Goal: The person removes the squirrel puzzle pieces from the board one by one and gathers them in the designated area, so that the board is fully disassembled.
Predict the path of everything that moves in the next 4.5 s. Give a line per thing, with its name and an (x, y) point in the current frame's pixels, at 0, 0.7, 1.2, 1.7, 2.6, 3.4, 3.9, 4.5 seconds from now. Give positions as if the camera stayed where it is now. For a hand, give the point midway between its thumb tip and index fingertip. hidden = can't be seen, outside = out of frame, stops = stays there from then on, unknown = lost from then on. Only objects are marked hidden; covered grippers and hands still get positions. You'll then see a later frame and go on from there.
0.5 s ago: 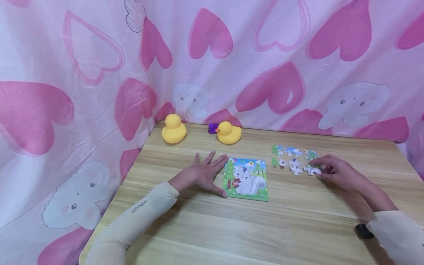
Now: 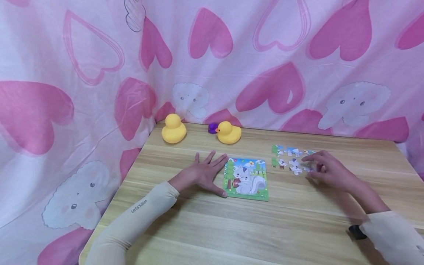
puzzle piece with tree trunk and acorn: (232, 185) (232, 185) (232, 185) (232, 185) (233, 184) (241, 183) (266, 176) (280, 177)
right hand: (307, 169) (261, 177) (242, 189) (235, 188) (234, 187) (244, 184) (270, 178) (283, 179)

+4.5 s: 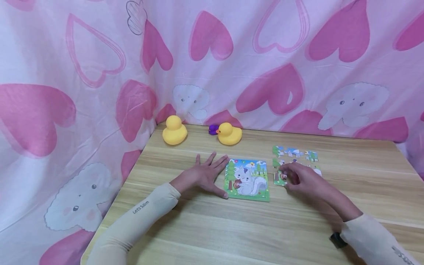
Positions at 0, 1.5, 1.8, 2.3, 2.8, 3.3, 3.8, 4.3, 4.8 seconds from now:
puzzle piece with white squirrel body: (246, 189) (246, 189) (246, 189) (246, 189) (246, 188) (249, 189) (267, 186) (292, 187) (300, 183)
right hand: (284, 179) (249, 194) (247, 194) (245, 190) (245, 191) (248, 191) (266, 190) (292, 189) (301, 185)

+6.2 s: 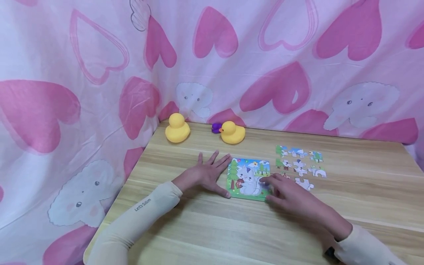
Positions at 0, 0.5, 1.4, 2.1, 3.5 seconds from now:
puzzle piece with tail base and grass: (263, 190) (263, 190) (264, 189) (271, 185) (324, 185)
right hand: (265, 191) (261, 189) (262, 190) (272, 185) (325, 187)

